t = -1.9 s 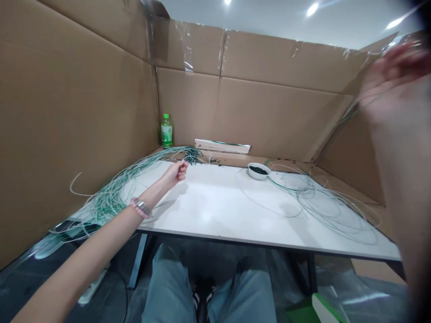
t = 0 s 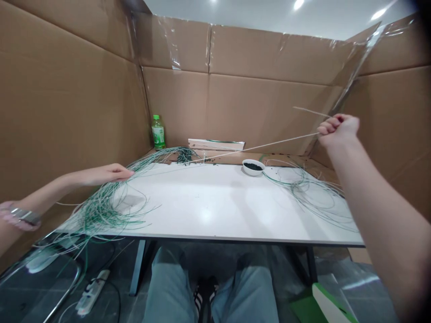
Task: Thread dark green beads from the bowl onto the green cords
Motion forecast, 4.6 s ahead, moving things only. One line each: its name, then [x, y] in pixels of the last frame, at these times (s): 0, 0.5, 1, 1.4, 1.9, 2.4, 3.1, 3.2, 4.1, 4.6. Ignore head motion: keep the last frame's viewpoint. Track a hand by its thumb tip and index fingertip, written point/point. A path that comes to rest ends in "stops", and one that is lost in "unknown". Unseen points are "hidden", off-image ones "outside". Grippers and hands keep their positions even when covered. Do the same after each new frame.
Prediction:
thin pale green cord: [226, 154] [221, 219] [225, 228] [224, 240] [225, 242] [220, 229] [191, 210] stops
right hand: [336, 119]/[345, 120] [247, 191]/[243, 204] [243, 193]/[234, 199] [236, 196]/[231, 210] [237, 197]/[235, 211] [227, 192]/[222, 200] unknown

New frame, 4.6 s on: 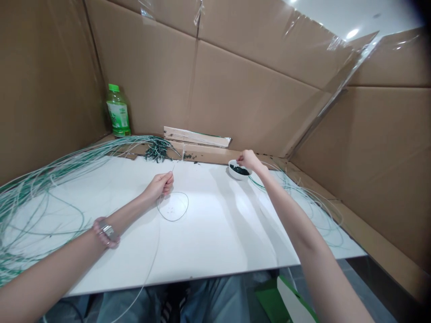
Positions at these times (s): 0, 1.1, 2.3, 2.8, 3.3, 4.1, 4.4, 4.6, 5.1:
pinch of dark green beads: [238, 161] [219, 181] [226, 179] [221, 181] stops
right hand: [234, 162]/[235, 162] [219, 179]/[219, 179] [228, 179]/[228, 179] [224, 183]/[221, 183] stops

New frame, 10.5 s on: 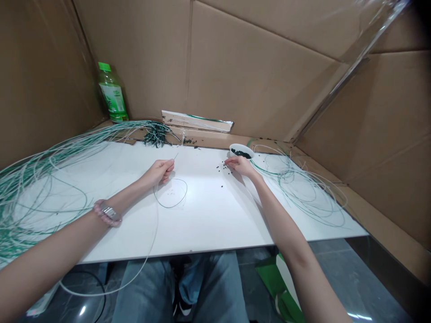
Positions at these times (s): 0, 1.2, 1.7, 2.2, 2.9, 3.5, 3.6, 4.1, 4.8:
thin pale green cord: [157, 222] [158, 221] [158, 222] [157, 223] [157, 224] [174, 223] [177, 225] [214, 183] [210, 214]
pinch of dark green beads: hidden [239, 153] [229, 155] [230, 170] [228, 168] hidden hidden hidden hidden
left hand: [175, 160]/[168, 171] [177, 160]/[168, 171] [177, 161]/[168, 171] [177, 161]/[167, 171] [178, 160]/[167, 171] [207, 164]/[191, 179] [212, 166]/[194, 181] [154, 163]/[136, 170] [218, 198]/[217, 194]
right hand: [231, 164]/[224, 164] [234, 148]/[234, 146] [231, 156]/[230, 156] [228, 164]/[229, 166] [231, 163]/[229, 164] [201, 161]/[192, 165] [207, 162]/[198, 167] [299, 173]/[291, 176] [260, 200]/[252, 204]

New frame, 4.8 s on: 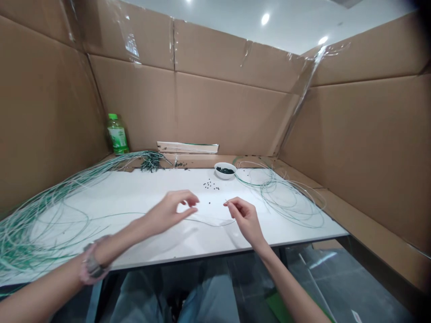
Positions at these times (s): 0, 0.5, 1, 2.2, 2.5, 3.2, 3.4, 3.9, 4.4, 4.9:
thin pale green cord: [189, 220] [167, 213] [171, 211] [191, 216] [191, 216] [167, 167] [161, 171] [166, 172] [170, 170] [174, 175]
dark green bead: [209, 203] hidden hidden [217, 205] [217, 204] [190, 129] [179, 116] [184, 120] [185, 124] [186, 127]
left hand: [194, 205]/[195, 203] [223, 200]/[222, 204] [223, 197]/[223, 198] [214, 204]/[217, 205] [217, 205]/[217, 209] [187, 125]/[190, 124] [178, 116]/[181, 117] [182, 118]/[187, 120] [183, 123]/[186, 125] [185, 127]/[188, 128]
right hand: [228, 204]/[225, 209] [224, 200]/[224, 205] [223, 200]/[221, 209] [224, 196]/[225, 200] [225, 194]/[225, 198] [198, 117]/[195, 119] [192, 120]/[191, 123] [189, 126]/[189, 129] [190, 129]/[191, 131] [192, 135]/[190, 137]

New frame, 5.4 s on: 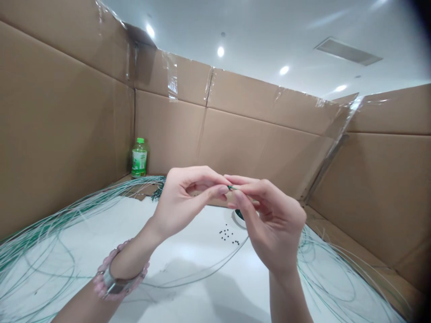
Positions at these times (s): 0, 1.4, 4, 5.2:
thin pale green cord: [209, 275] [211, 281] [212, 280] [211, 285]
dark green bead: [230, 188] [233, 190] [241, 190] [234, 193]
dark green bead: hidden hidden [231, 210] [230, 195]
left hand: [229, 189]/[231, 189] [225, 193]/[234, 192] [233, 213]/[230, 215] [231, 196]/[230, 193]
right hand: [237, 196]/[232, 197] [245, 199]/[235, 200] [250, 189]/[249, 191] [236, 201]/[235, 203]

